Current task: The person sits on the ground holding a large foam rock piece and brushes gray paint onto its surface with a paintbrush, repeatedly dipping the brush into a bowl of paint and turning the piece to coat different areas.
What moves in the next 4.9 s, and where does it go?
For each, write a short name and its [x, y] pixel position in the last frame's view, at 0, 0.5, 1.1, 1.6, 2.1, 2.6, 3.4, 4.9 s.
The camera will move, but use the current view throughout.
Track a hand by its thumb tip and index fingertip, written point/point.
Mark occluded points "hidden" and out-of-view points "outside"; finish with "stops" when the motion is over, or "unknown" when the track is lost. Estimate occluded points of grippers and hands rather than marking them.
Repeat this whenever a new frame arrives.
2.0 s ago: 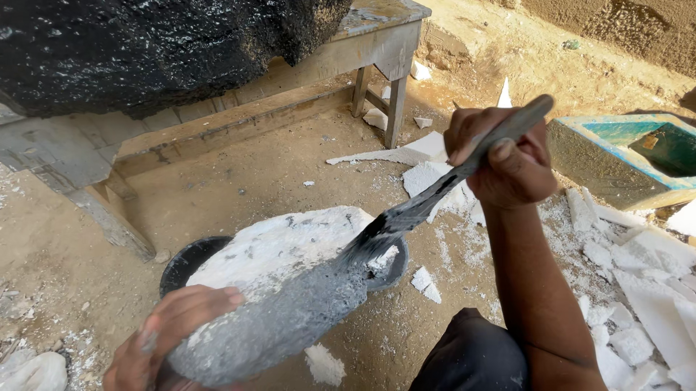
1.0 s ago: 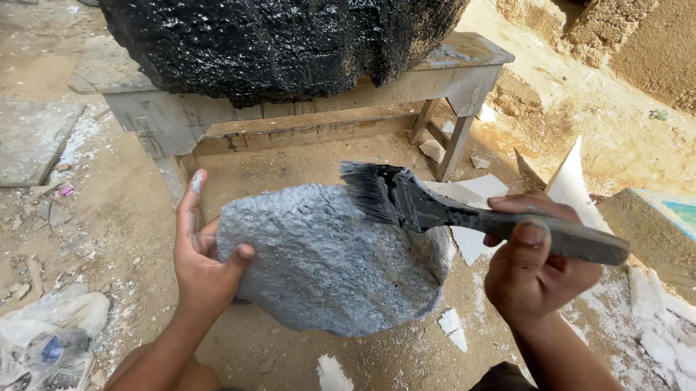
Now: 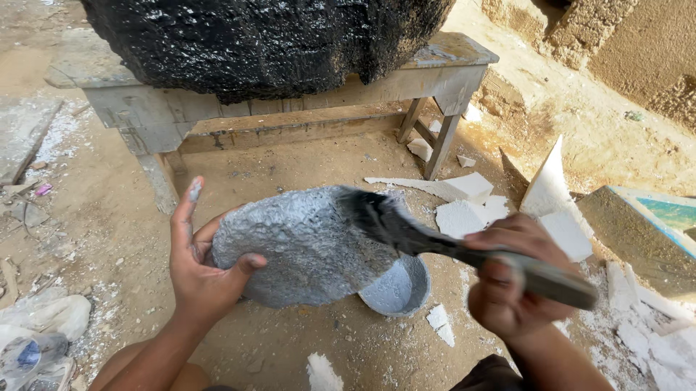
gray-painted foam rock piece: [307, 245] [324, 257] [329, 262] [328, 266] [322, 249] [300, 237] [271, 221] [255, 204]
wide paintbrush: [451, 248] [410, 235] [383, 227] [394, 232] [400, 241] [411, 240] [399, 235] [392, 244]
left hand: [263, 258]/[199, 185] [250, 225]/[203, 175] [263, 220]/[221, 188] [292, 225]/[239, 193] [226, 203]/[195, 190] [201, 199]/[168, 184] [163, 195]/[130, 181] [133, 188]/[104, 175]
right hand: [495, 251]/[483, 241] [446, 251]/[440, 234] [432, 239]/[420, 224] [424, 238]/[416, 223] [432, 244]/[414, 236] [431, 231]/[417, 232] [418, 224]/[408, 225] [415, 238]/[408, 241]

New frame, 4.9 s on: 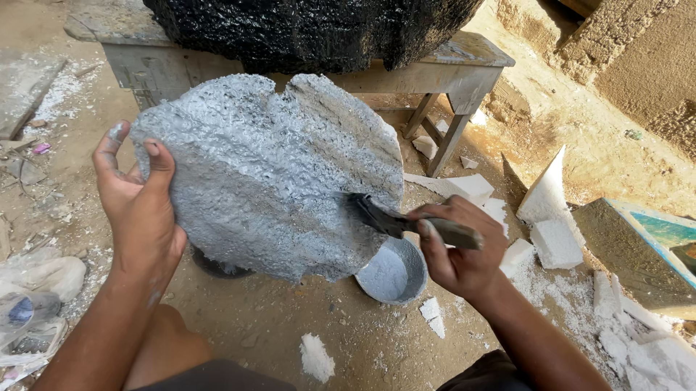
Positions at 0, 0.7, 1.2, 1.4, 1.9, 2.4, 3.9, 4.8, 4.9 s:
gray-painted foam rock piece: [272, 177] [266, 170] [269, 185] [277, 200] [282, 219] [285, 213] [248, 204] [298, 217] [301, 214]
wide paintbrush: [411, 225] [417, 207] [477, 221] [428, 257] [403, 277] [408, 270] [440, 322] [468, 171] [460, 173]
left hand: [156, 145]/[124, 130] [148, 145]/[119, 127] [169, 156]/[119, 114] [201, 190]/[144, 133] [230, 219]/[178, 158] [239, 214]/[189, 154] [187, 205]/[160, 256] [259, 173]/[222, 138] [259, 170]/[222, 136]
right hand: [435, 220]/[427, 223] [440, 200]/[432, 200] [492, 211]/[486, 214] [435, 253]/[431, 244] [400, 280]/[392, 269] [407, 265]/[405, 261] [453, 337]/[441, 324] [527, 166]/[497, 165] [518, 163]/[489, 162]

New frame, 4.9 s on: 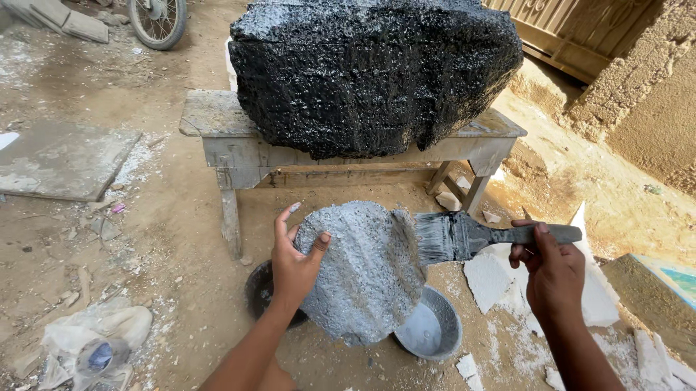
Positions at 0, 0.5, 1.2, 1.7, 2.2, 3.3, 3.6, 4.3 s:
gray-painted foam rock piece: [359, 272] [372, 268] [396, 283] [401, 281] [398, 279] [396, 273] [398, 272] [398, 263]
wide paintbrush: [495, 236] [516, 243] [473, 257] [462, 257] [469, 259] [492, 257] [487, 259] [481, 255]
left hand: [328, 235]/[295, 206] [309, 228]/[289, 202] [343, 239]/[319, 210] [352, 242]/[325, 212] [353, 242]/[324, 213] [353, 254]/[322, 214] [341, 244]/[315, 212] [334, 247]/[308, 222]
right hand: [546, 228]/[520, 227] [562, 246]/[537, 238] [502, 262]/[491, 253] [484, 262]/[479, 254] [477, 262]/[474, 257] [526, 260]/[514, 256] [516, 260]/[505, 254] [505, 255]/[495, 250]

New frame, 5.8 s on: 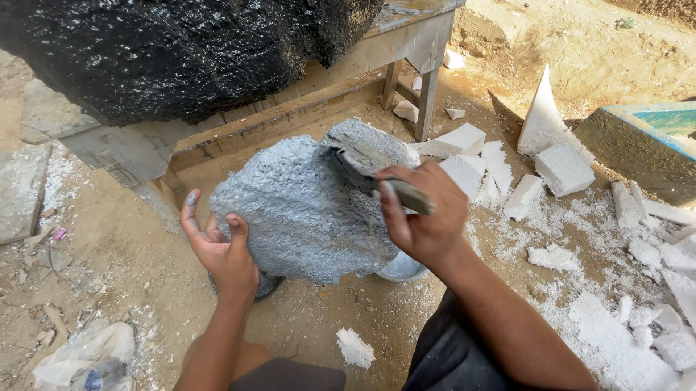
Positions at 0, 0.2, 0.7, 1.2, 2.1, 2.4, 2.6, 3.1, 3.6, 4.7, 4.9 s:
gray-painted foam rock piece: [313, 204] [312, 205] [303, 200] [299, 200] [298, 200] [297, 200] [298, 200] [309, 212] [318, 219] [308, 222] [309, 223]
wide paintbrush: [375, 185] [382, 189] [379, 184] [370, 183] [365, 187] [381, 194] [398, 181] [416, 179] [406, 183] [393, 172] [379, 179]
left hand: [236, 211]/[197, 192] [236, 212]/[194, 191] [223, 208]/[181, 192] [210, 205]/[175, 192] [209, 203]/[176, 192] [207, 201]/[173, 190] [204, 202]/[173, 187] [224, 203]/[186, 181] [241, 203]/[201, 180] [237, 208]/[188, 178] [247, 209]/[196, 178]
right hand: [385, 180]/[386, 178] [384, 182]/[384, 180] [389, 179]/[389, 183] [386, 181]/[385, 181] [380, 195]/[378, 191] [388, 192]/[382, 191] [408, 178]/[403, 178] [414, 171]/[413, 171] [409, 174]/[406, 171] [410, 181]/[407, 179] [403, 188]/[397, 182]

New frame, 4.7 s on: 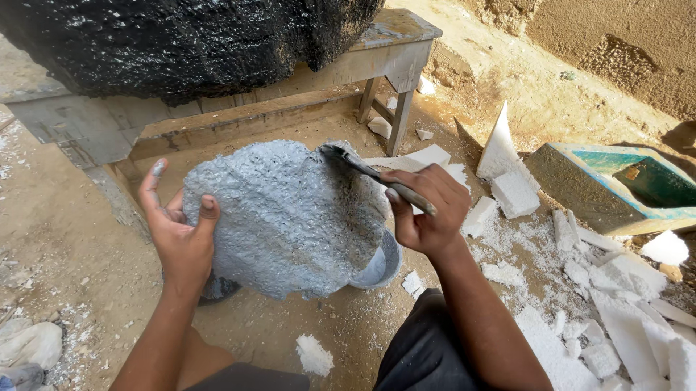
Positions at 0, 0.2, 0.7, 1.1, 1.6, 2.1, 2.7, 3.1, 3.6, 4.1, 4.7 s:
gray-painted foam rock piece: [285, 219] [286, 221] [285, 221] [288, 222] [283, 214] [279, 212] [266, 207] [265, 208] [250, 200] [198, 222] [201, 226]
wide paintbrush: [375, 176] [362, 181] [372, 179] [392, 178] [395, 184] [396, 193] [379, 184] [404, 189] [448, 175] [388, 240] [376, 260]
left hand: [215, 197]/[164, 162] [225, 199]/[172, 163] [227, 201]/[172, 166] [206, 194]/[162, 163] [187, 190]/[150, 165] [179, 188]/[142, 167] [161, 186]/[127, 166] [159, 187]/[126, 166] [146, 183]/[111, 168] [134, 224]/[120, 269] [121, 233]/[119, 298]
right hand: [391, 185]/[388, 183] [384, 192]/[379, 185] [388, 185]/[383, 180] [412, 177]/[411, 176] [415, 183]/[413, 183] [400, 188]/[396, 186] [402, 187]/[394, 184] [412, 183]/[408, 183] [472, 177]/[466, 174] [392, 233]/[389, 229] [379, 265]/[371, 256]

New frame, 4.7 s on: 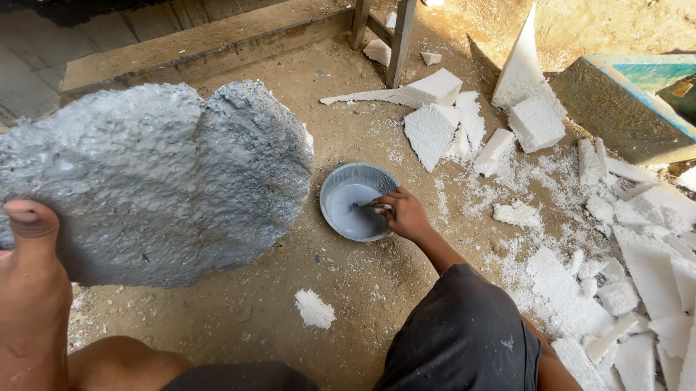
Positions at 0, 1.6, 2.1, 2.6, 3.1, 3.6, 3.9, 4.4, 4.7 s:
gray-painted foam rock piece: [152, 185] hidden hidden [152, 191] [207, 205] [246, 221] [225, 220] [214, 221] [216, 217]
wide paintbrush: [375, 206] [396, 241] [428, 261] [489, 185] [375, 118] [265, 191] [257, 202] [228, 202] [243, 192]
right hand: [380, 211]/[370, 203] [413, 260]/[397, 246] [446, 279]/[434, 267] [535, 200]/[522, 185] [441, 99]/[411, 96] [306, 171]/[297, 159] [302, 175]/[295, 171] [261, 179]/[259, 172] [266, 177]/[255, 173]

